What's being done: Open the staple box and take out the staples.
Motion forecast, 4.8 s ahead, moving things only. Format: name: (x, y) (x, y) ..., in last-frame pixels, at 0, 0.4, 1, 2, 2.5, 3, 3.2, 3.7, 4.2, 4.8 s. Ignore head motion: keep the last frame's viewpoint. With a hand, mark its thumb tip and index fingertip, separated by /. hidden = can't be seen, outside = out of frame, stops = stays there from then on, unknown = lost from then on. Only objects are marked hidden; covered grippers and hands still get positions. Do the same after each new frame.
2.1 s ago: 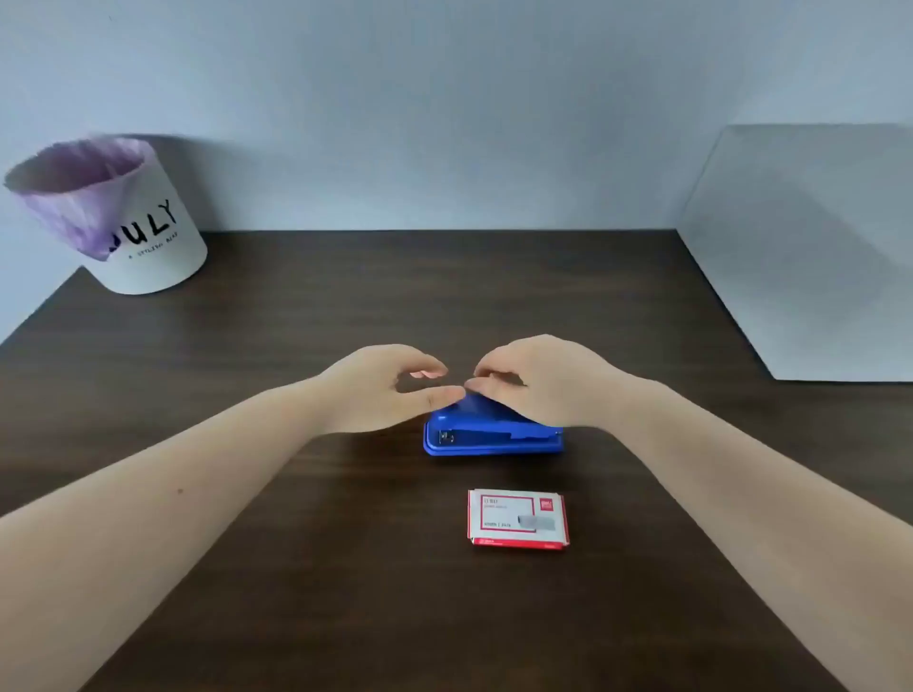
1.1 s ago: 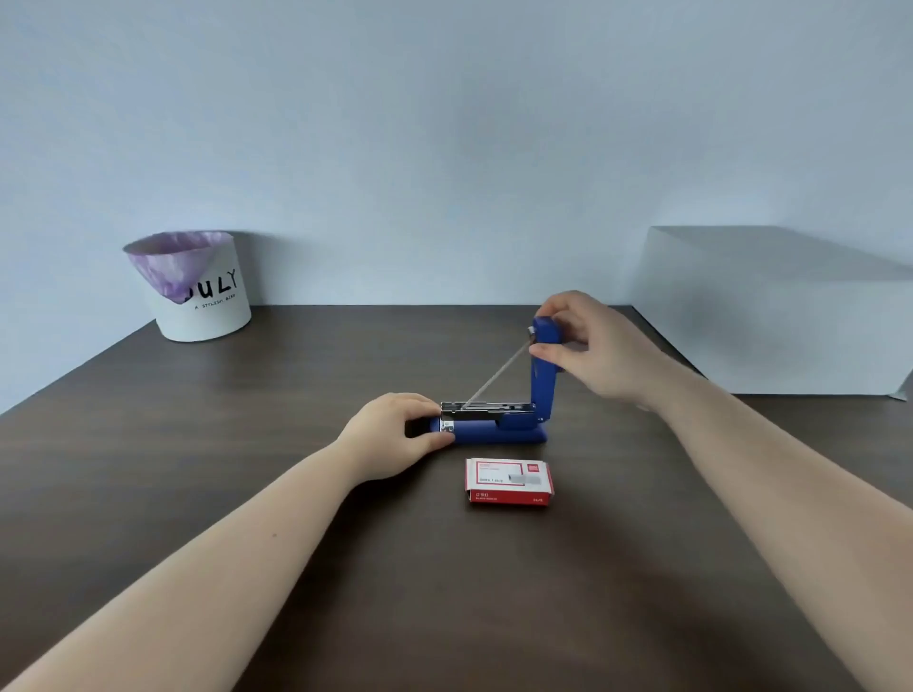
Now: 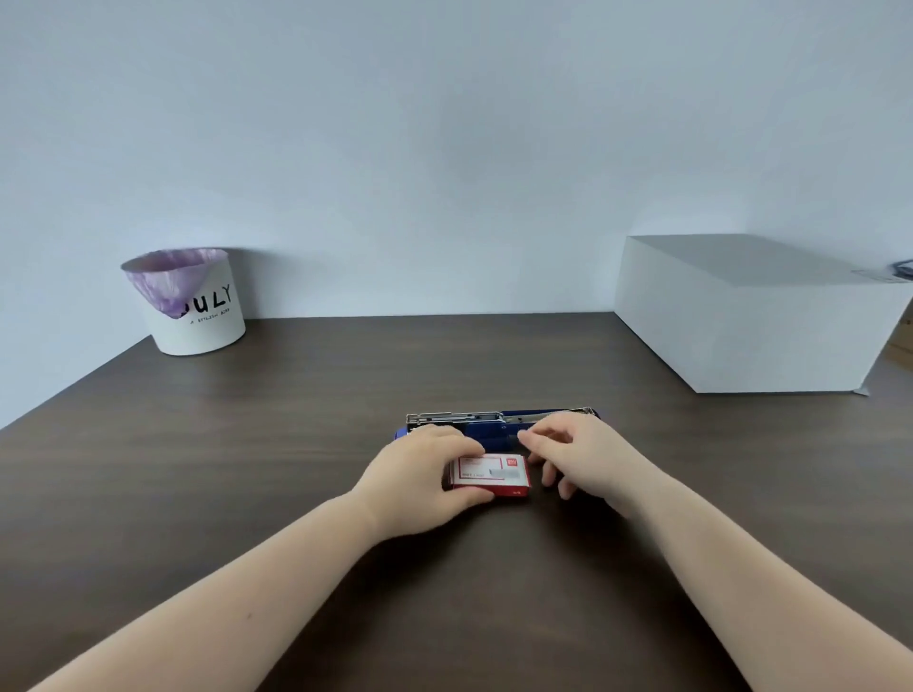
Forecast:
red and white staple box: (488, 474) (475, 438) (470, 427) (462, 425) (456, 426) (453, 445) (444, 432) (441, 420) (456, 442) (457, 469)
silver strip of staples: hidden hidden hidden hidden hidden (493, 462) (503, 456) (527, 441) hidden hidden
left hand: (497, 491)/(492, 445) (478, 460)/(476, 418) (466, 444)/(467, 405) (459, 438)/(460, 399) (453, 436)/(452, 401) (447, 457)/(445, 418) (433, 445)/(431, 411) (431, 431)/(425, 400) (448, 455)/(444, 420) (452, 484)/(445, 444)
right hand: (521, 429)/(519, 440) (516, 434)/(496, 426) (519, 436)/(509, 421) (517, 434)/(506, 428) (509, 441)/(508, 424) (486, 462)/(488, 457) (519, 398)/(521, 404) (519, 409)/(503, 415) (492, 447)/(501, 451) (511, 426)/(495, 433)

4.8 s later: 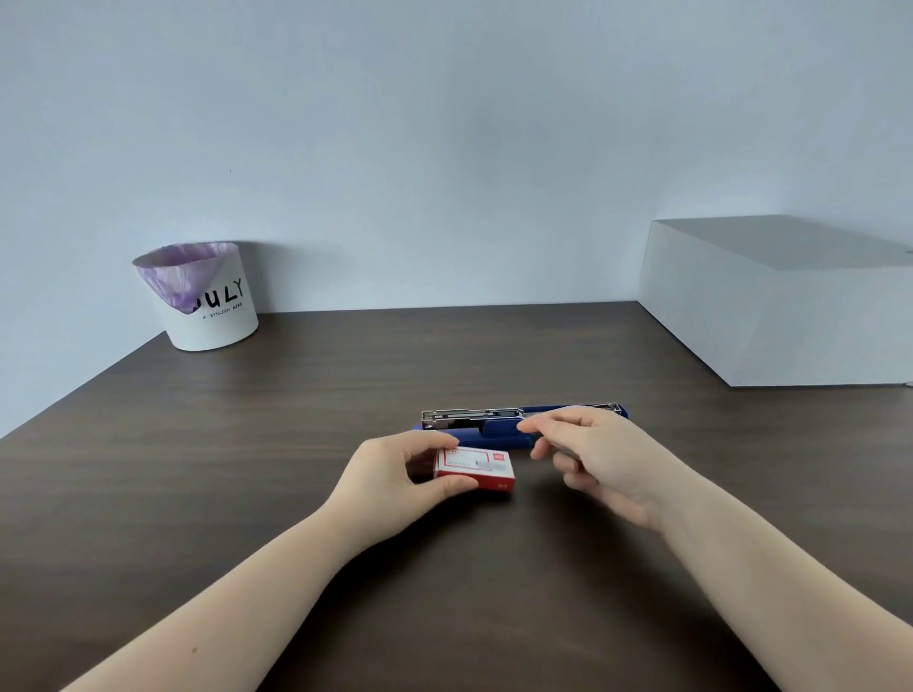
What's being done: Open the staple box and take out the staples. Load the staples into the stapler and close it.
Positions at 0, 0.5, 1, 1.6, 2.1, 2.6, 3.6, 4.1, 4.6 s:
blue stapler: (491, 427) (491, 427) (491, 427) (491, 427) (472, 429) (471, 430) (469, 431) (468, 429) (462, 428)
silver strip of staples: hidden (558, 428) hidden hidden (490, 398) (482, 406) (466, 409) (466, 413) hidden
left hand: (471, 485)/(462, 442) (480, 501)/(471, 450) (477, 501)/(467, 445) (423, 438)/(415, 406) (442, 450)/(438, 426) stops
right hand: (532, 424)/(515, 431) (549, 419)/(534, 417) (540, 404)/(532, 401) (493, 392)/(476, 370) (490, 408)/(483, 390) (488, 408)/(482, 394) (472, 404)/(466, 399) (481, 398)/(470, 394) (467, 420)/(461, 421)

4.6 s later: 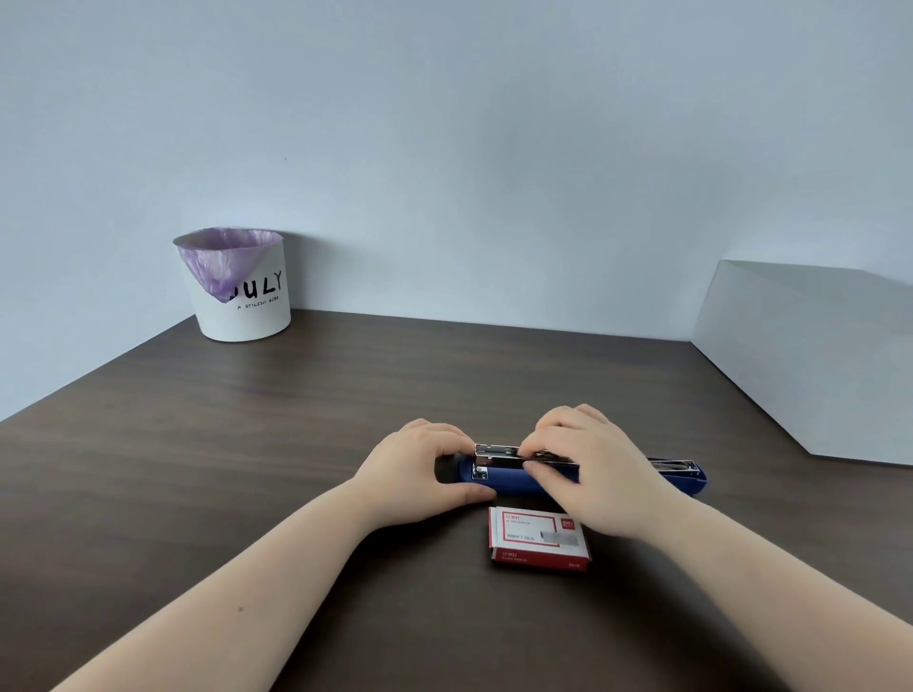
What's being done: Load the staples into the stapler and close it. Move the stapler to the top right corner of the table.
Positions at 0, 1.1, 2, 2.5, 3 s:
blue stapler: (522, 471) (544, 479) (527, 470) (558, 410) (658, 359)
left hand: (494, 491)/(485, 458) (490, 489)/(473, 472) (472, 477)/(463, 434) (456, 383)/(446, 401) (586, 360)/(573, 369)
right hand: (527, 462)/(519, 461) (580, 421)/(568, 349) (556, 471)/(544, 434) (578, 418)/(595, 422) (679, 364)/(682, 373)

